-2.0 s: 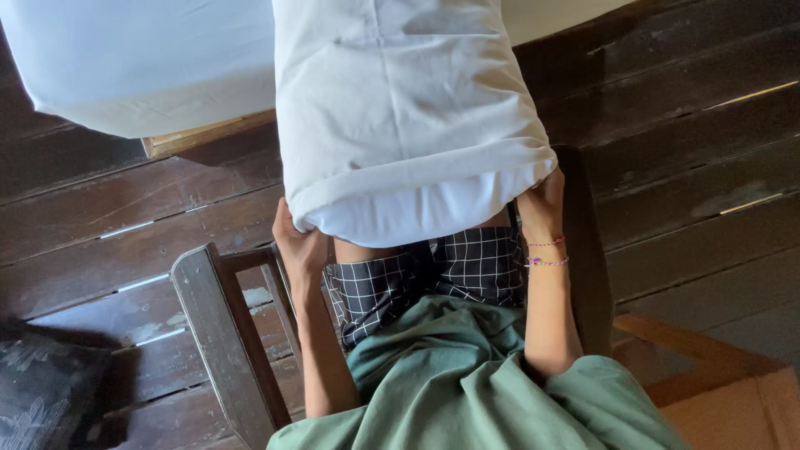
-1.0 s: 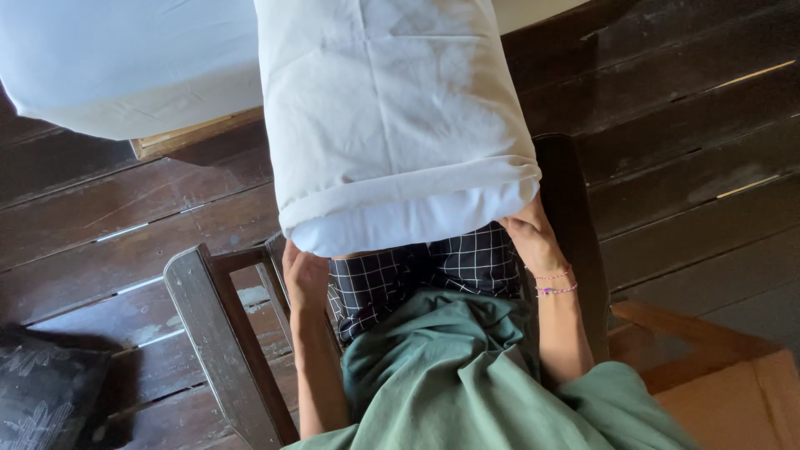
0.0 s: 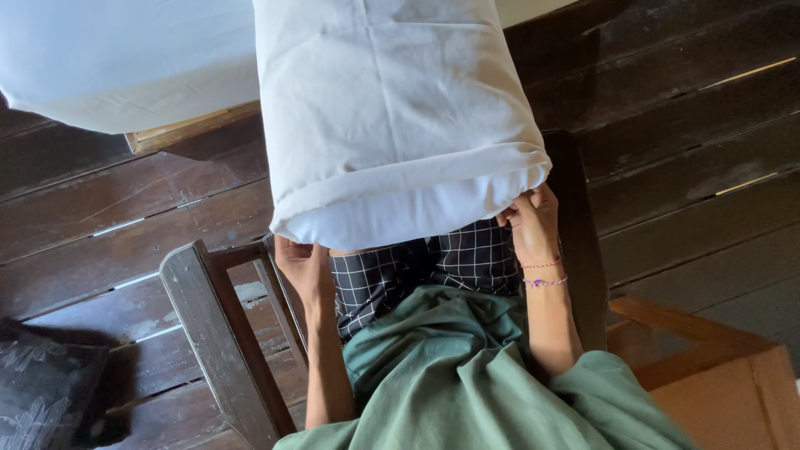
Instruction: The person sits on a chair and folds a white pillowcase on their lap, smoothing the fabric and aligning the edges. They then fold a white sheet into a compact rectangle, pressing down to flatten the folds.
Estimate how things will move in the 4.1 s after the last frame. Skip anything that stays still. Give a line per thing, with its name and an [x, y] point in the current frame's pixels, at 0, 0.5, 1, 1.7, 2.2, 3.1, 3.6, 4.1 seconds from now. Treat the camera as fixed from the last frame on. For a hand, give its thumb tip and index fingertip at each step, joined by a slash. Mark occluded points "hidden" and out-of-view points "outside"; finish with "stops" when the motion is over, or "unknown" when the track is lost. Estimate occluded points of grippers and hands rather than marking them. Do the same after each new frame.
pillow in white pillowcase: [394, 103] [395, 105] [395, 112] [392, 120] [387, 123] [390, 111] [350, 3] [354, 8]
left hand: [330, 232]/[301, 209] [323, 233]/[291, 221] [318, 226]/[298, 232] [289, 234]/[283, 260] [281, 241]/[276, 252] [332, 207]/[290, 158] [285, 101]/[244, 58] [282, 117]/[258, 101]
right hand: [506, 192]/[512, 182] [507, 187]/[522, 162] [523, 190]/[535, 195] [537, 220]/[542, 225] [531, 222]/[542, 225] [482, 164]/[510, 109] [465, 51]/outside [466, 78]/[475, 40]

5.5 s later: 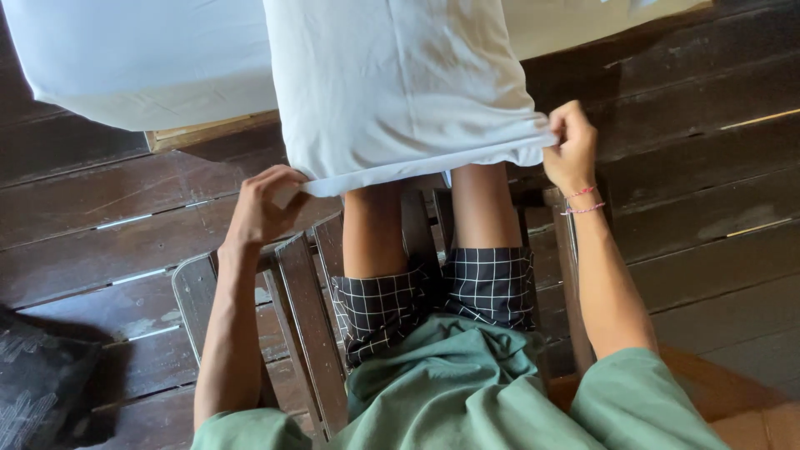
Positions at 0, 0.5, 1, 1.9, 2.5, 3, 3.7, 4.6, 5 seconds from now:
pillow in white pillowcase: [395, 63] [386, 64] [393, 70] [393, 75] [398, 79] stops
left hand: [307, 199]/[312, 185] [264, 188]/[251, 206] [262, 197]/[269, 185] [261, 188]/[262, 191] [276, 201]/[287, 190] [263, 209]/[271, 192] [251, 198]/[258, 191] [295, 211]/[281, 210] [297, 237]/[283, 210]
right hand: [549, 131]/[553, 129] [516, 178]/[522, 170] [531, 176]/[543, 175] [555, 169]/[568, 182] [557, 158]/[568, 155] [553, 179]/[559, 162] [560, 173]/[564, 175] [557, 176]/[568, 178] [559, 186]/[567, 192]

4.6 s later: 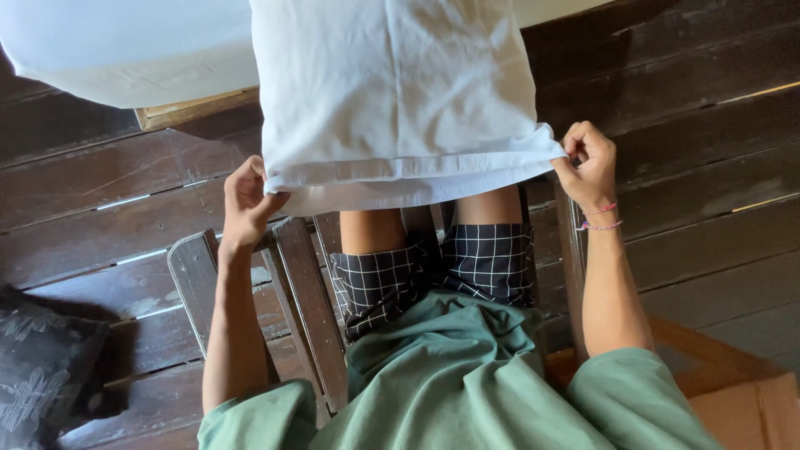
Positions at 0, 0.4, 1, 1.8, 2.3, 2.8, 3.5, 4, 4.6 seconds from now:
pillow in white pillowcase: [394, 53] [389, 56] [389, 64] [402, 91] stops
left hand: [288, 191]/[274, 190] [291, 217]/[276, 190] [258, 200]/[229, 183] [314, 206]/[337, 202] [332, 202]/[347, 196] [330, 198]/[344, 206] [340, 199]/[347, 201] [342, 206]/[343, 205] [343, 205]/[340, 198]
right hand: [558, 153]/[568, 154] [559, 162]/[567, 169] [551, 176]/[558, 173] [415, 199]/[415, 195] [344, 198]/[337, 185] [347, 183]/[341, 183] [350, 176]/[338, 173] [357, 190]/[354, 196] [361, 194]/[352, 200]

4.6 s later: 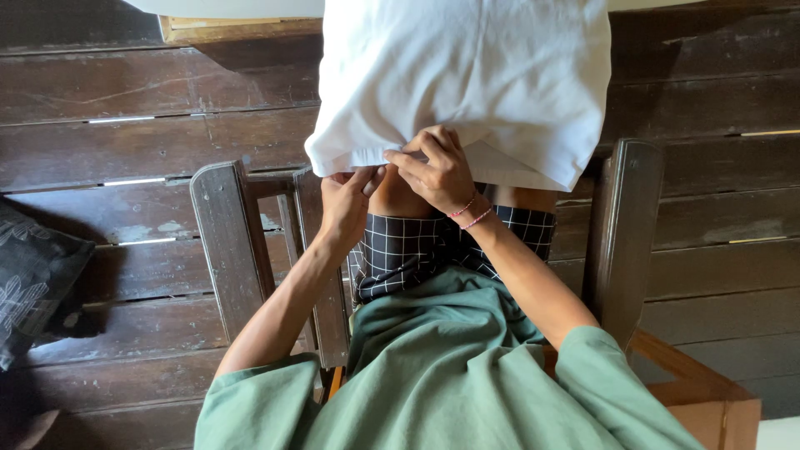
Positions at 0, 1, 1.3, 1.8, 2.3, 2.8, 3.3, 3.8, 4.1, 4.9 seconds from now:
left hand: [375, 162]/[373, 154] [375, 153]/[375, 158] [373, 150]/[370, 156] [369, 144]/[373, 162] [367, 150]/[372, 171] [374, 135]/[369, 149] [352, 143]/[372, 152] [441, 156]/[422, 187] [433, 147]/[432, 176] [431, 166]/[429, 152]
right hand: [401, 152]/[390, 156] [391, 190]/[377, 187] [395, 155]/[388, 195] [384, 153]/[377, 189] [385, 154]/[372, 189] [461, 149]/[456, 138] [460, 132]/[463, 152] [454, 146]/[457, 160] [448, 154]/[452, 158] [458, 158]/[471, 152]

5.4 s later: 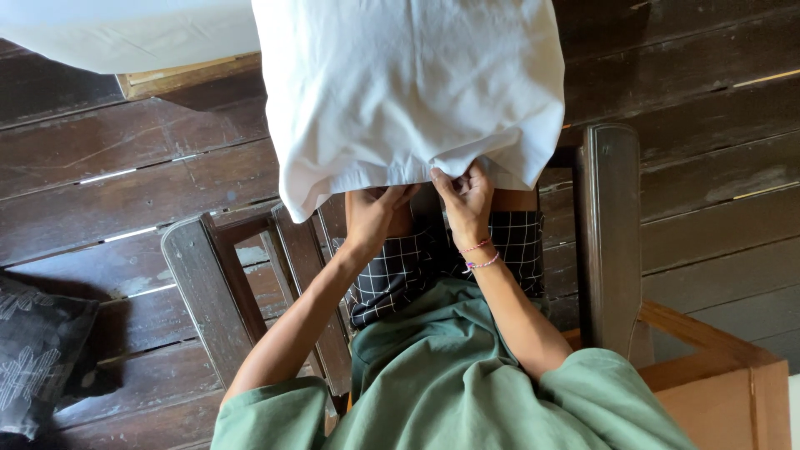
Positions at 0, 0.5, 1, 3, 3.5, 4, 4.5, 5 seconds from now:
pillow in white pillowcase: [411, 70] [411, 69] [410, 66] [355, 52] stops
left hand: [406, 181]/[404, 165] [411, 173]/[406, 173] [412, 168]/[404, 169] [316, 158]/[318, 141] [324, 140]/[338, 159] [380, 163]/[386, 162] [371, 160]/[376, 152] [371, 161]/[377, 155]
right hand: [430, 169]/[444, 162] [429, 168]/[441, 164] [461, 185]/[438, 203] [431, 173]/[446, 172] [423, 172]/[428, 165] [424, 171]/[437, 165] [430, 169]/[435, 167] [420, 178]/[424, 165]

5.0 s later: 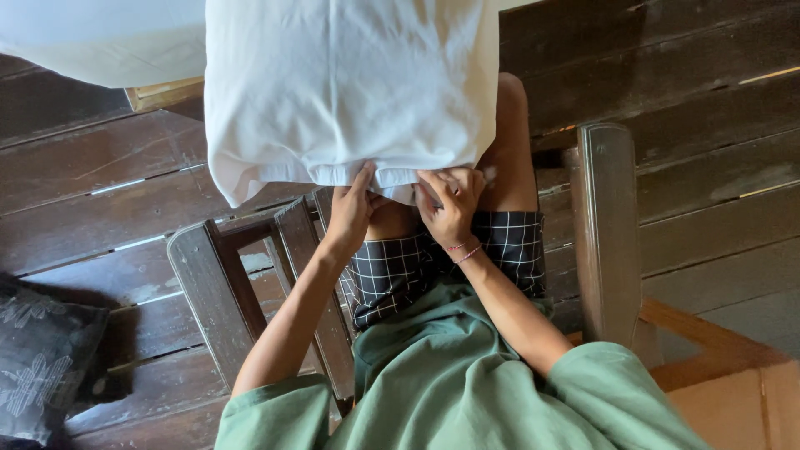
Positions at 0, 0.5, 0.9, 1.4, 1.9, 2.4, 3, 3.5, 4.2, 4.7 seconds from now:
left hand: [369, 166]/[375, 161] [371, 161]/[379, 160] [381, 164]/[388, 166] [408, 192]/[400, 188] [397, 198]/[400, 196] [399, 195]/[395, 187] [399, 197]/[387, 197] [403, 185]/[388, 190] [418, 190]/[404, 196] [413, 190]/[411, 204]
right hand: [417, 182]/[420, 170] [426, 194]/[423, 189] [428, 189]/[430, 183] [430, 189]/[422, 187] [444, 188]/[422, 195] [438, 191]/[416, 196] [434, 193]/[418, 199] [425, 244]/[427, 248] [424, 192]/[413, 199] [416, 204]/[419, 193]

